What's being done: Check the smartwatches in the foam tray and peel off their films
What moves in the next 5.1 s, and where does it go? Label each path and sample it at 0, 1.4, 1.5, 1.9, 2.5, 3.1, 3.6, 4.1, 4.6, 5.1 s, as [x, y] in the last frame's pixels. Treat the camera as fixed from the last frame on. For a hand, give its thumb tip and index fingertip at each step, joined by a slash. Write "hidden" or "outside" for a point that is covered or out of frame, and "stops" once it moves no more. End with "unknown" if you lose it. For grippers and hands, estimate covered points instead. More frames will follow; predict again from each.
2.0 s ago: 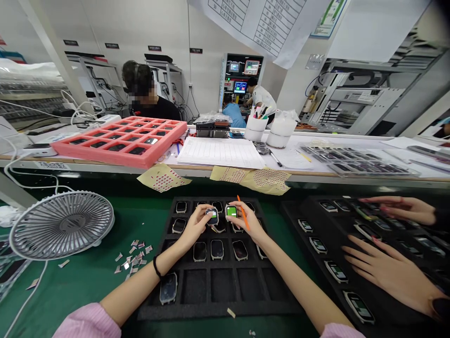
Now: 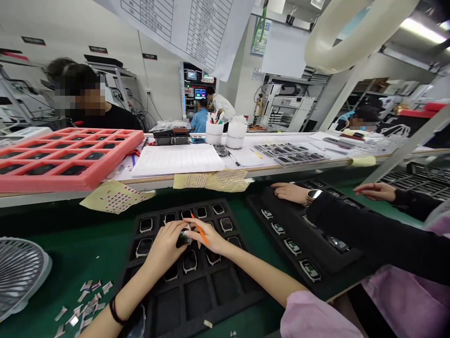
orange stick tool: [200, 230] [206, 227] [213, 221] [219, 227] [218, 228] [218, 230] [221, 226] [206, 230] [209, 227] [211, 226]
silver smartwatch: [183, 238] [184, 235] [184, 234] [182, 234] [183, 236] [185, 237] [185, 235] [186, 232] [183, 232] [182, 228]
silver smartwatch: [188, 233] [191, 233] [190, 231] [190, 230] [191, 232] [194, 233] [194, 232] [193, 228] [193, 227] [197, 227]
left hand: [183, 239]/[189, 226] [192, 239]/[192, 223] [190, 237]/[188, 221] [188, 241]/[186, 222] [187, 244]/[187, 223] [188, 245]/[189, 223] [188, 243]/[189, 222] [190, 238]/[189, 220] [189, 241]/[195, 232] [184, 234]/[176, 215]
right hand: [185, 234]/[181, 220] [191, 229]/[185, 224] [203, 212]/[190, 215] [211, 215]/[200, 234] [210, 215]/[199, 236] [208, 218]/[198, 238] [214, 212]/[203, 233] [188, 238]/[202, 229] [192, 232]/[207, 227] [196, 223]/[207, 228]

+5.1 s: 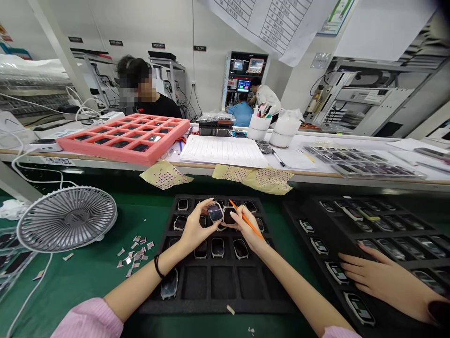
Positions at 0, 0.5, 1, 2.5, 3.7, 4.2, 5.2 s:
orange stick tool: [246, 219] [240, 265] [266, 275] [264, 276] [257, 283] stops
silver smartwatch: [215, 213] [196, 279] stops
silver smartwatch: [229, 216] [225, 264] [220, 279] stops
stack of smartwatches: hidden hidden hidden [208, 193] [261, 240] [265, 240] [221, 202]
left hand: [218, 219]/[214, 200] [194, 289]/[206, 263] [182, 221]/[191, 216] [212, 201]/[216, 190] [263, 242]/[266, 228] [263, 230]/[264, 237] [218, 209]/[226, 204]
right hand: [232, 212]/[240, 219] [219, 255]/[237, 264] [250, 259]/[245, 257] [253, 263]/[246, 260] [277, 253]/[278, 246] [267, 250]/[275, 237] [257, 257]/[251, 243]

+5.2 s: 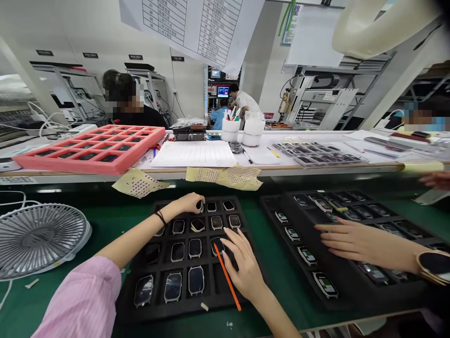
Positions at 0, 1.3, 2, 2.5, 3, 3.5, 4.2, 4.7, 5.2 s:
stack of smartwatches: [200, 205] [223, 210] [228, 223] [230, 222] [212, 203] [207, 201] [152, 271] [148, 269] [134, 283]
left hand: [197, 212]/[205, 206] [226, 208]/[229, 203] [228, 214]/[234, 217] [229, 210]/[236, 215] [211, 211]/[217, 204] [211, 211]/[211, 194] [114, 274]/[123, 252] [111, 274]/[115, 275] [96, 305]/[107, 302]
right hand: [227, 252]/[220, 239] [239, 231]/[238, 214] [229, 235]/[234, 216] [231, 231]/[237, 213] [230, 237]/[231, 218] [231, 244]/[229, 227] [156, 257]/[149, 249] [151, 255]/[146, 248] [135, 266]/[129, 258]

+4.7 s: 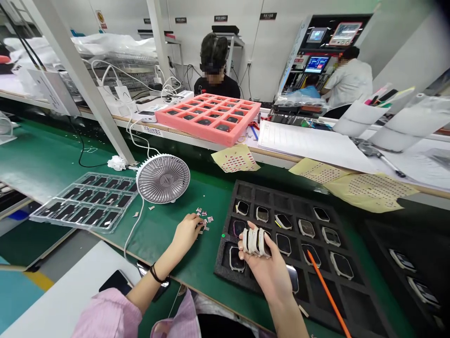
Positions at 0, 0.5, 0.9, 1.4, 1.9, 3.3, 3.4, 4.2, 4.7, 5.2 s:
stack of smartwatches: [255, 241] [248, 249] [242, 267] [228, 289] [248, 259] [235, 296] [234, 292] [243, 262] [243, 263] [242, 272]
left hand: [201, 224]/[202, 225] [231, 255]/[237, 256] [229, 286]/[232, 284] [216, 305]/[208, 287] [206, 227]/[205, 228] [226, 308]/[223, 282] [225, 301]/[223, 280] [208, 223]/[209, 225] [231, 261]/[240, 265] [229, 284]/[233, 285]
right hand: [262, 232]/[249, 221] [253, 235]/[235, 223] [240, 256]/[226, 238] [221, 285]/[210, 259] [252, 245]/[237, 226] [231, 289]/[213, 266] [229, 284]/[214, 265] [247, 247]/[232, 230] [243, 243]/[225, 244] [235, 255]/[219, 260]

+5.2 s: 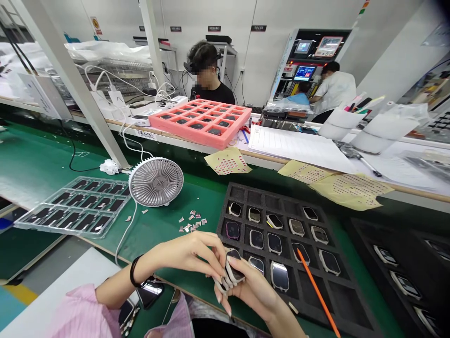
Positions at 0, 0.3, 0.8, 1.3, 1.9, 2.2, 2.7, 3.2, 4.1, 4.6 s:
stack of smartwatches: [233, 270] [224, 288] [223, 293] [233, 265] [236, 256] [235, 257] [227, 269] [226, 282] [240, 246] [248, 259]
left hand: [220, 282]/[224, 284] [214, 303]/[213, 284] [215, 304]/[209, 285] [201, 222]/[200, 221] [195, 225]/[200, 222] [202, 221]/[205, 224] [223, 261]/[232, 269] [229, 278]/[225, 277] [231, 246]/[251, 230] [248, 267]/[262, 246]
right hand: [226, 254]/[211, 260] [219, 280]/[207, 261] [218, 283]/[207, 268] [235, 253]/[224, 232] [239, 239]/[226, 227] [238, 240]/[222, 230] [228, 245]/[211, 268] [227, 256]/[212, 284] [228, 244]/[252, 214] [244, 258]/[237, 240]

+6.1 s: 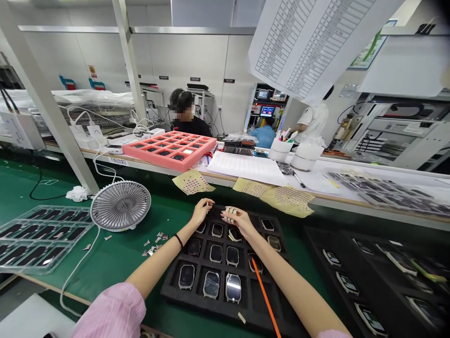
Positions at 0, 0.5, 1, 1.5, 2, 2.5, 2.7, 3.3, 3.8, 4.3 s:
left hand: [210, 208]/[214, 205] [209, 208]/[215, 205] [210, 209]/[216, 207] [238, 222]/[243, 206] [237, 220]/[243, 208] [229, 217]/[236, 211] [229, 214]/[239, 212] [223, 215]/[236, 213] [218, 218]/[220, 209] [253, 220]/[257, 218]
right hand: [224, 213]/[226, 208] [225, 214]/[226, 208] [225, 214]/[227, 209] [233, 211]/[232, 209] [249, 208]/[244, 211] [251, 224]/[247, 216] [254, 227]/[250, 218] [239, 234]/[235, 219] [247, 221]/[242, 213] [253, 265]/[245, 242]

